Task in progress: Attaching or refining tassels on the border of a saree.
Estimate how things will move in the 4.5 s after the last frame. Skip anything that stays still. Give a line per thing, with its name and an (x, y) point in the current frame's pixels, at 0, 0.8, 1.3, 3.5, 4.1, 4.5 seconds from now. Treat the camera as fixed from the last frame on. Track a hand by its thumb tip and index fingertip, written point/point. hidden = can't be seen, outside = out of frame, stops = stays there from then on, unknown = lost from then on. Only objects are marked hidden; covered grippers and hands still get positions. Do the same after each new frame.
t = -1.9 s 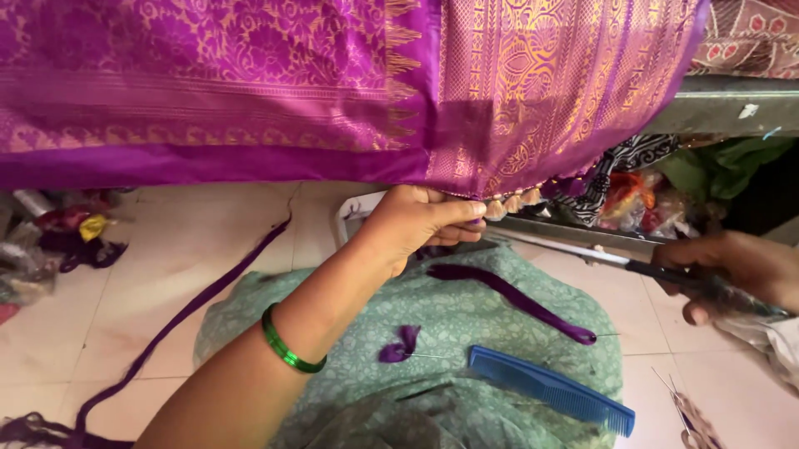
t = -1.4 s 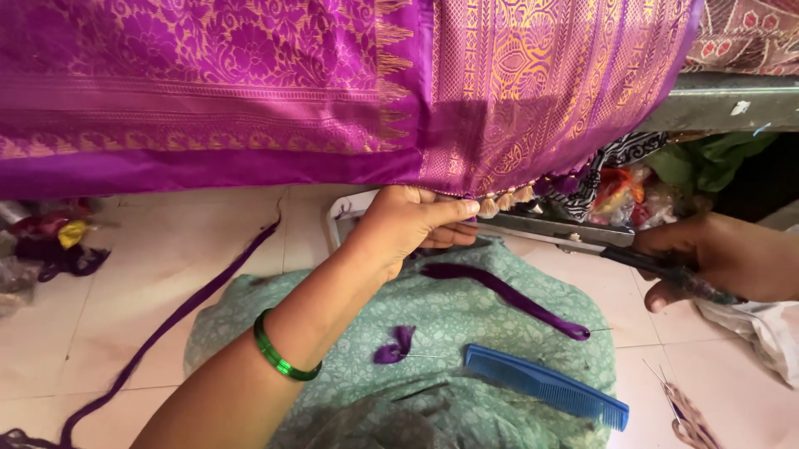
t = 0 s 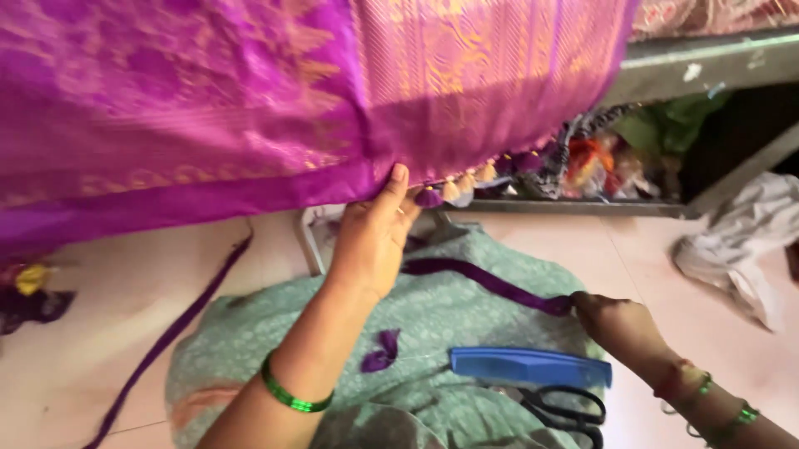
purple thread bundle with needle: (489, 282) (432, 263) (447, 252) hidden (451, 291) (439, 284)
left hand: (406, 178)/(417, 176) (426, 235)/(430, 218) (433, 241)/(438, 225) (417, 201)/(436, 213) (418, 224)/(419, 224) (425, 228)/(430, 225)
right hand: (582, 306)/(580, 302) (460, 243)/(457, 241) (468, 238)/(459, 243) unknown

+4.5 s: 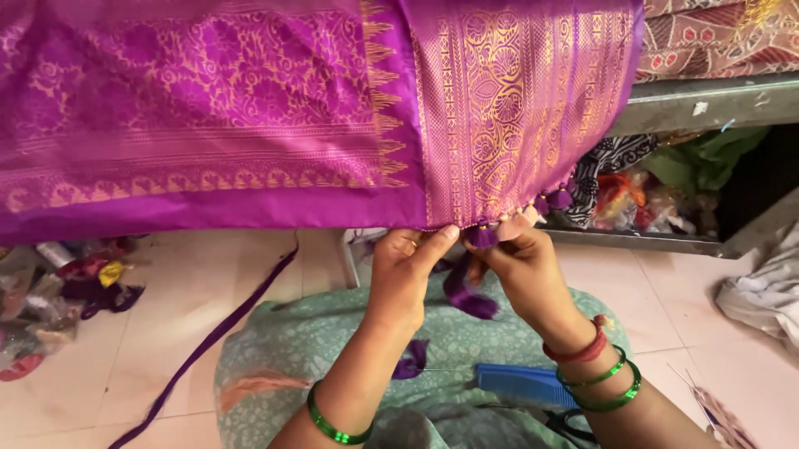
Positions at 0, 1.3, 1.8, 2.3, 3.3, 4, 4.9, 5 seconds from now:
purple thread bundle with needle: (459, 289) (466, 254) (544, 298) (593, 325) (461, 283) (459, 281) (483, 269) (458, 277)
magenta and gold silk saree: (365, 115) (382, 116) (381, 122) (383, 135) (374, 109) (364, 103) (369, 87) (361, 89)
left hand: (451, 230)/(455, 229) (461, 214)/(487, 210) (459, 226)/(478, 225) (460, 249)/(466, 235) (464, 218)/(470, 223) (461, 246)/(460, 241) (447, 237)/(458, 242) (443, 234)/(452, 239)
right hand: (474, 245)/(469, 247) (510, 190)/(520, 184) unknown

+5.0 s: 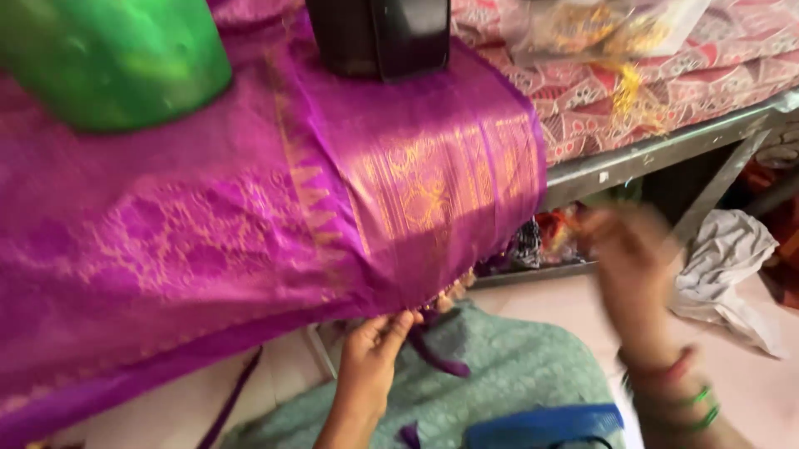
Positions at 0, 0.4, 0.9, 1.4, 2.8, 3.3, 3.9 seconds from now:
purple thread bundle with needle: (433, 355) (412, 345) (412, 354) (402, 328) hidden hidden (410, 354)
magenta and gold silk saree: (293, 200) (289, 209) (294, 203) (290, 202) (313, 223) (317, 205) (329, 205)
thin gold thread: hidden (533, 240) (508, 263) (483, 285) hidden hidden hidden
left hand: (408, 317)/(417, 318) (408, 318)/(416, 313) (415, 315)/(424, 316) (381, 313)/(389, 310) (397, 317)/(408, 320) (410, 328)/(416, 324) (414, 321)/(418, 321)
right hand: (598, 232)/(594, 224) (654, 151)/(647, 151) (441, 350)/(431, 340) (624, 256)/(620, 266) (443, 359)/(431, 351) (391, 330)/(368, 326) (410, 325)/(407, 308)

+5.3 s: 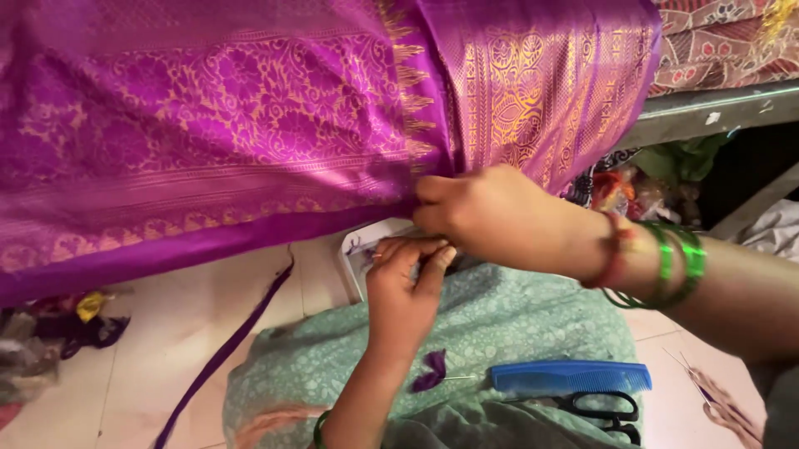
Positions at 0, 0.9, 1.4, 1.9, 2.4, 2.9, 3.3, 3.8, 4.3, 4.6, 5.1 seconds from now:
purple thread bundle with needle: hidden (453, 273) hidden hidden hidden hidden hidden hidden (443, 277) (442, 275) (429, 273)
magenta and gold silk saree: (387, 110) (368, 128) (368, 126) (354, 128) (356, 133) (353, 135) (346, 137) (346, 143) (356, 139) (353, 139) (349, 137)
left hand: (449, 251)/(443, 244) (437, 247)/(432, 249) (463, 258)/(458, 259) (461, 264)/(459, 259) (444, 258)/(441, 256) (449, 269)/(447, 267) (449, 280)/(452, 275) (442, 269)/(452, 241) (439, 252)/(432, 250) (422, 253)/(416, 255) (454, 256)/(452, 249)
right hand: (448, 233)/(429, 226) (465, 248)/(467, 255) (467, 248)/(470, 244) (487, 254)/(474, 242) (464, 258)/(452, 240) (466, 256)/(465, 241) (466, 229)/(466, 224) (462, 268)/(462, 263) (489, 263)/(462, 255) (492, 257)/(470, 249) (467, 250)/(459, 238)

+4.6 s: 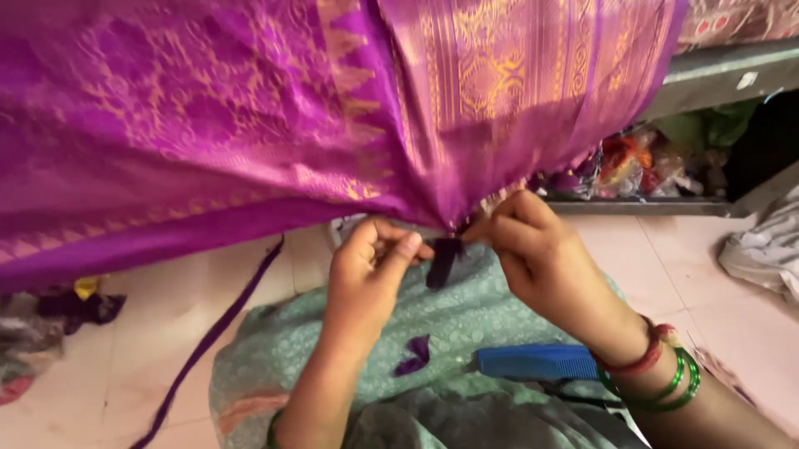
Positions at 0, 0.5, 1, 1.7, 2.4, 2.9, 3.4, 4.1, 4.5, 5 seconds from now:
black-handled scissors: (574, 393) (574, 393) (574, 393) (574, 393) (574, 393) (574, 393) (619, 426) (545, 324) (545, 302) (581, 264)
purple thread bundle with needle: (441, 262) (426, 261) (431, 269) (422, 272) (412, 275) (412, 275) (412, 275) (412, 275) (412, 275) (405, 256)
magenta and gold silk saree: (337, 110) (327, 109) (331, 116) (322, 108) (282, 106) stops
thin gold thread: (447, 237) (432, 232) (416, 226) (458, 253) (449, 244) (429, 230) (414, 217) (406, 220) hidden hidden
left hand: (418, 238)/(412, 240) (453, 243)/(451, 236) (421, 240)/(429, 241) (445, 256)/(444, 252) (416, 223)/(409, 224) (429, 257)/(430, 251) (412, 233)/(404, 227) (389, 232)/(387, 230) (391, 214)/(396, 210) (414, 202)/(425, 202)
right hand: (497, 243)/(471, 235) (466, 238)/(456, 225) (445, 244)/(430, 224) (463, 276)/(458, 246) (483, 240)/(479, 232) (482, 309)/(480, 305) (614, 421)/(590, 388) (584, 366)/(581, 350) (565, 343)/(565, 329) (597, 318)/(612, 271)

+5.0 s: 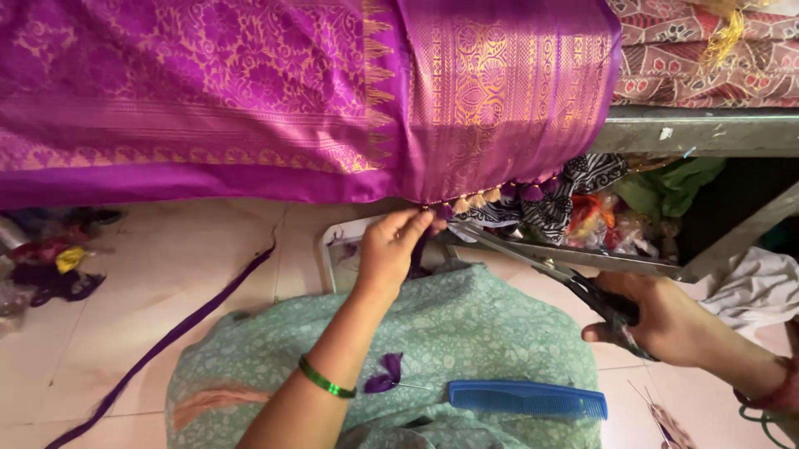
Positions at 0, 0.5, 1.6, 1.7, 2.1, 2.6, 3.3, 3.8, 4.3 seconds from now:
black-handled scissors: (568, 279) (513, 237) (515, 385) stops
purple thread bundle with needle: (419, 253) (425, 260) (367, 343) (365, 343) (370, 296) (511, 264) (433, 280) stops
magenta and gold silk saree: (356, 100) (356, 100) (356, 100) (356, 100) (356, 100) (399, 131) (391, 122) (386, 128) (390, 129)
left hand: (428, 216)/(436, 219) (433, 230)/(442, 232) (363, 380)/(374, 382) (356, 382)/(368, 382) (315, 316)/(328, 310) (464, 224)/(476, 225) (437, 244)/(436, 243) (437, 251)/(437, 250) (434, 239)/(456, 257)
right hand: (580, 335)/(594, 296) (530, 296)/(545, 237) (482, 348)/(481, 346) (428, 326)/(425, 319) (421, 273)/(412, 269) (516, 250)/(524, 230) (465, 261)/(455, 256) (469, 261)/(458, 260) (450, 268)/(441, 268)

